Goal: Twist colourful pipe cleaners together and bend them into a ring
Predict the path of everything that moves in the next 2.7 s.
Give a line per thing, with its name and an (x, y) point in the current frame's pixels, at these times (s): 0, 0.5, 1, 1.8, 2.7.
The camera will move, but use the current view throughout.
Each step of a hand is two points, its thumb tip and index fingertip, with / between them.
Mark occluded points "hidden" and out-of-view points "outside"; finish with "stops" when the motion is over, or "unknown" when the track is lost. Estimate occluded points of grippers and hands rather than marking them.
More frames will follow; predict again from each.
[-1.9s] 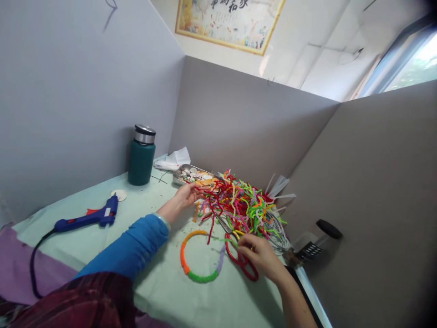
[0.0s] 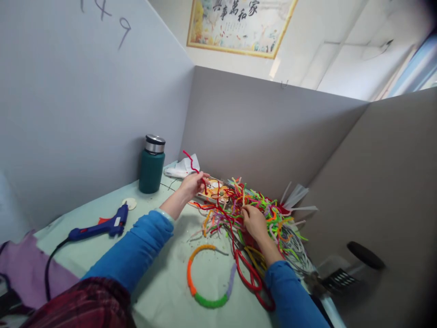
red pipe cleaner: (196, 170) (189, 223) (202, 204) stops
left hand: (204, 173)/(210, 175) (210, 207)/(207, 204) (220, 211)/(218, 213) (245, 210)/(246, 211) (246, 210)/(249, 206)
right hand: (244, 209)/(241, 210) (238, 219)/(237, 222) (268, 208)/(266, 210) (248, 187)/(245, 186) (246, 187)/(244, 191)

